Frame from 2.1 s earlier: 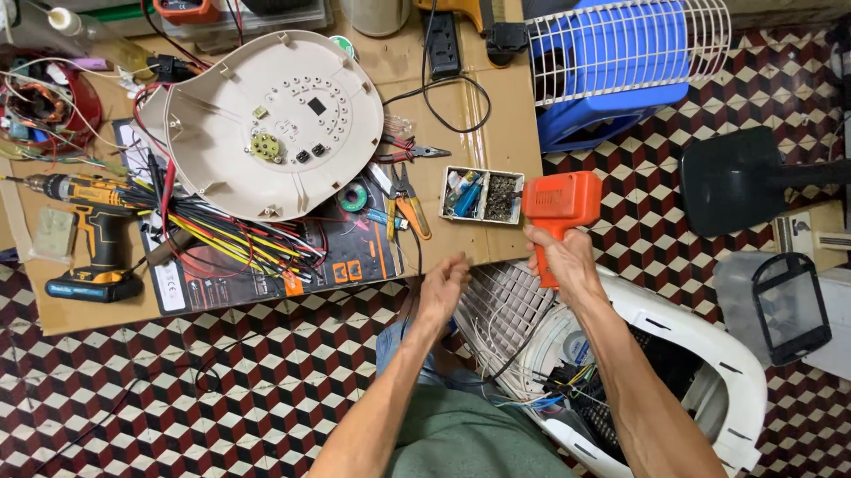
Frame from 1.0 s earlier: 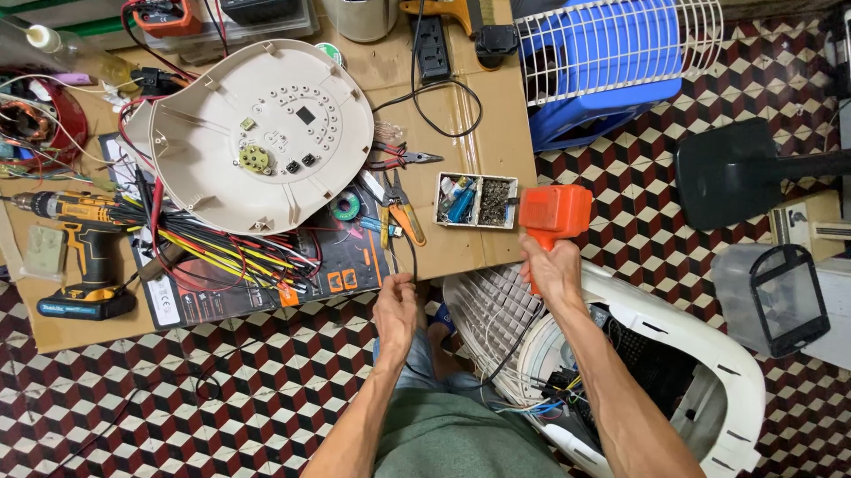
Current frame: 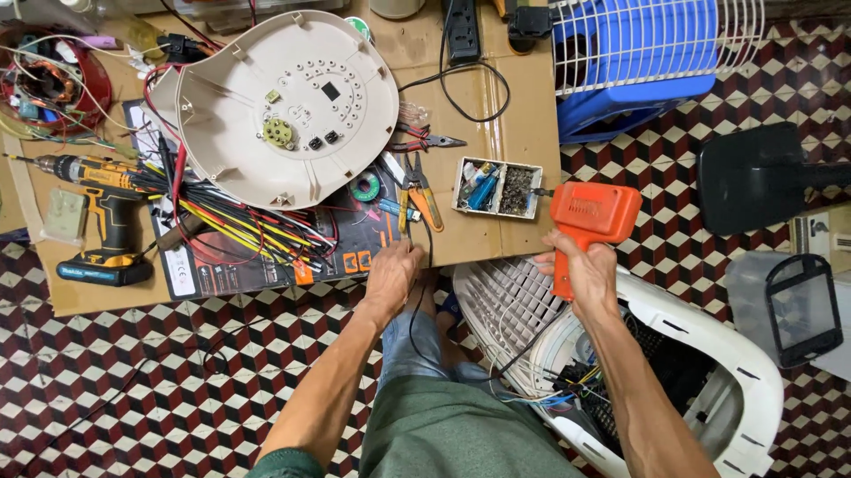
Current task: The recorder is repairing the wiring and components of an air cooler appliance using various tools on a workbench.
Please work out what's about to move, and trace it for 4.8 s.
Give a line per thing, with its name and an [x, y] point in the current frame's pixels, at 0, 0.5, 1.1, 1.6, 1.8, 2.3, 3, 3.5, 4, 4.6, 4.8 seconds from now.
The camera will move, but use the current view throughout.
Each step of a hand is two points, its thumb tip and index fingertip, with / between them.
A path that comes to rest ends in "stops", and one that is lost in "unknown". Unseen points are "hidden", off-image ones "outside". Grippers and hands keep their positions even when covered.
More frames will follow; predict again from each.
orange soldering gun: [590, 219] [582, 253] [573, 267] [566, 272] [564, 270] [560, 270] [557, 271] [557, 272] [559, 271] [600, 267] [636, 259]
green spool of solder wire: [364, 187] [391, 201] [403, 203] [404, 200] [406, 198] [404, 197] [405, 197] [404, 195] [403, 196] [400, 204] [400, 204]
left hand: [415, 263]/[418, 256] [475, 205]/[472, 202] [496, 191]/[494, 188] [502, 194]/[497, 195] [503, 194]/[498, 194] [503, 196]/[498, 197] [504, 196]/[499, 198] [505, 198]/[499, 201] [504, 198]/[499, 202] [495, 208]/[486, 196] [472, 270]/[467, 266]
right hand: [554, 234]/[554, 230] [547, 266]/[551, 253] [546, 278]/[556, 264] [553, 292]/[556, 281] [552, 293]/[556, 284] [551, 293]/[555, 281] [548, 298]/[551, 290] [547, 298]/[550, 291] [546, 296]/[551, 290] [564, 277]/[578, 258] [583, 267]/[585, 256]

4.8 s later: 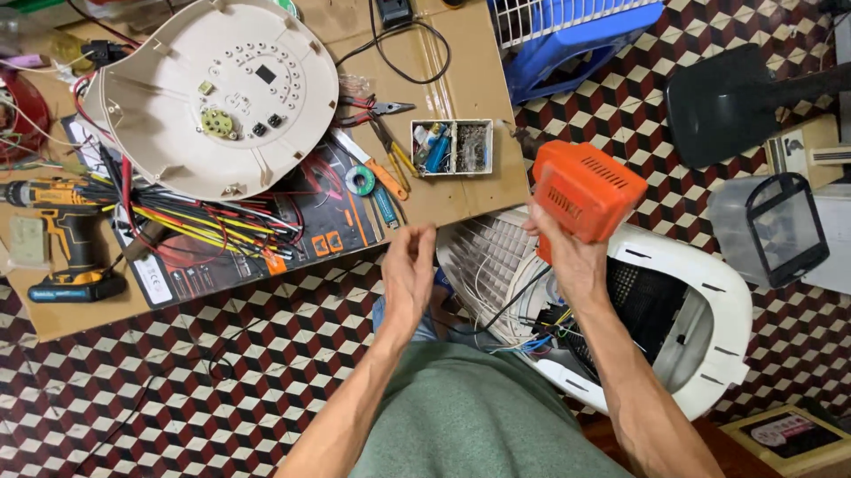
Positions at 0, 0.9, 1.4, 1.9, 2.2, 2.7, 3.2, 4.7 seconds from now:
orange soldering gun: [584, 194] [576, 276] [588, 297] [587, 301] [584, 302] [587, 303] [592, 301] [599, 269]
white appliance wires: [492, 299] [486, 294] [490, 283] [486, 282] [487, 285] [486, 288] [487, 291] [515, 317]
left hand: [431, 233]/[428, 231] [475, 273]/[471, 263] [480, 263]/[482, 257] [482, 260]/[484, 257] [484, 264]/[485, 265] [480, 267]/[485, 266] [474, 268]/[489, 267] [511, 306]/[509, 293]
right hand: [534, 210]/[536, 201] [536, 292]/[532, 280] [544, 311]/[538, 303] [547, 318]/[548, 308] [547, 321]/[550, 307] [547, 320]/[550, 306] [549, 316]/[546, 303] [536, 291]/[544, 261]

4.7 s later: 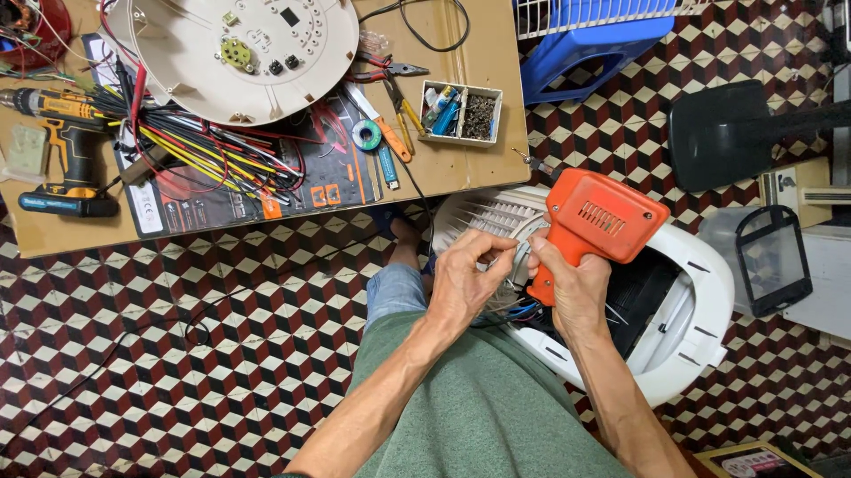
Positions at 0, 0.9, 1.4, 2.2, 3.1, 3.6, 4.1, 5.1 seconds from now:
orange soldering gun: [598, 223] [598, 230] [578, 267] [574, 272] stops
white appliance wires: [512, 266] [492, 263] [476, 255] stops
left hand: [510, 255]/[509, 242] [493, 237]/[491, 234] [472, 225]/[473, 229] stops
right hand: [535, 240]/[546, 215] [542, 243]/[542, 237] [537, 288]/[540, 277] [534, 292]/[538, 282] [533, 293]/[537, 282] [532, 293]/[537, 281] [531, 293]/[537, 278] [531, 289]/[532, 283]

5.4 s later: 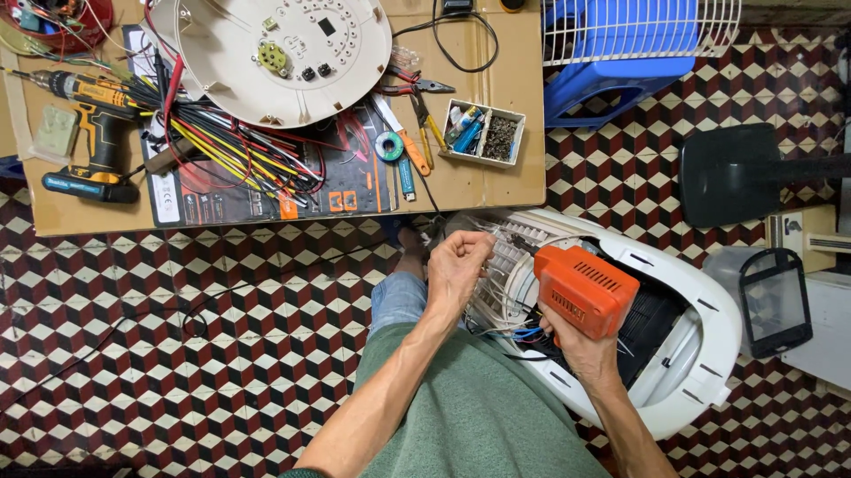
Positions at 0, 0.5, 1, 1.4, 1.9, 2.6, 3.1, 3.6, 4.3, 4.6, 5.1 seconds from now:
orange soldering gun: [585, 289] [586, 288] [601, 204] [558, 141] [560, 151] [586, 163] [585, 167] [587, 172] [586, 173] [585, 173] [605, 210]
white appliance wires: [491, 268] [490, 269] [481, 270] [474, 277] [472, 276] [490, 269] [487, 268] [489, 268] [491, 269] [490, 269] [494, 262]
left hand: [490, 240]/[490, 242] [489, 243]/[491, 243] [472, 242]/[474, 245] [464, 260]/[470, 263] [463, 263]/[457, 257] [485, 253]/[488, 248] [483, 247]/[486, 245] [485, 247]/[488, 248] [487, 247]/[490, 250] [487, 248]/[489, 250] [487, 240]/[491, 242]
right hand: [544, 306]/[545, 299] [543, 305]/[544, 298] [560, 219]/[551, 223] [528, 160]/[529, 167] [529, 167]/[531, 172] [555, 172]/[546, 176] [552, 177]/[543, 182] [555, 180]/[543, 188] [553, 181]/[543, 185] [552, 181]/[542, 184] [570, 220]/[556, 229]

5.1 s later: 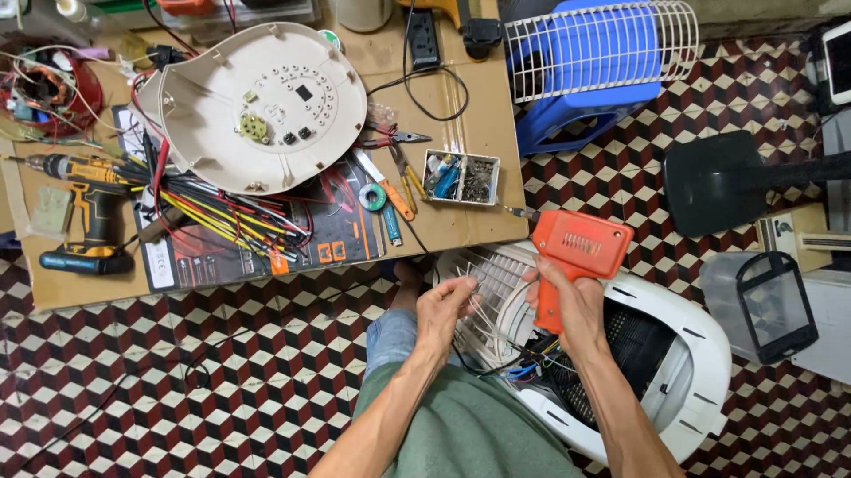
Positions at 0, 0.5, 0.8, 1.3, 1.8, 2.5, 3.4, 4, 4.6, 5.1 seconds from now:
orange soldering gun: [576, 250] [563, 308] [558, 308] [556, 310] [555, 311] [558, 311] [555, 311] [559, 310] [529, 183] [532, 186]
white appliance wires: [477, 303] [472, 305] [470, 308] [471, 309] [469, 310] [470, 310] stops
left hand: [468, 282]/[473, 283] [467, 276]/[471, 280] [466, 280]/[469, 285] [468, 282]/[470, 287] [468, 283]/[470, 287] [468, 282]/[471, 286] [467, 282]/[470, 287] [466, 282]/[471, 289] [460, 297]/[457, 298] [461, 294]/[459, 297]
right hand: [542, 262]/[532, 270] [530, 327]/[523, 330] [524, 326]/[520, 326] [522, 329]/[520, 326] [521, 329]/[520, 328] [522, 328]/[520, 326] [520, 327]/[518, 324] [523, 324]/[519, 321] [501, 200]/[502, 201] [503, 202]/[505, 204]

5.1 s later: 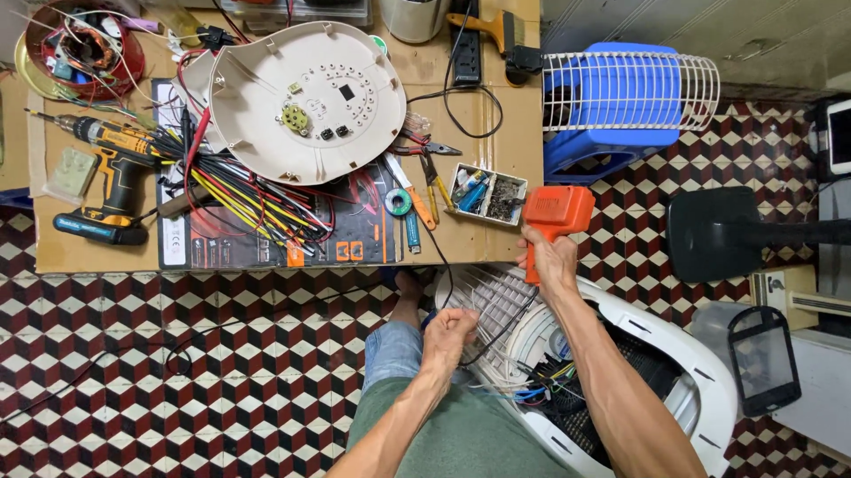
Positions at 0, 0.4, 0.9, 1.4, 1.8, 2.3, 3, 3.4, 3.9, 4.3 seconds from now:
orange soldering gun: [556, 216] [588, 272] [587, 334] [589, 341] [601, 346] [629, 355] [590, 347] [579, 349] stops
white appliance wires: [481, 337] [483, 344] [485, 356] [487, 333] [483, 329] [544, 322] [485, 327] stops
left hand: [474, 314]/[471, 317] [474, 317]/[468, 318] [481, 326]/[472, 327] [482, 304]/[485, 304] [482, 307]/[475, 301] [519, 352]/[517, 342] [480, 305]/[484, 301] [480, 304]/[482, 305] stops
right hand: [527, 228]/[527, 230] [551, 285]/[543, 291] [550, 339]/[544, 332] [551, 349]/[547, 340] [559, 353]/[554, 340] [587, 358]/[583, 344] [552, 363]/[543, 358] [541, 367]/[540, 359] stops

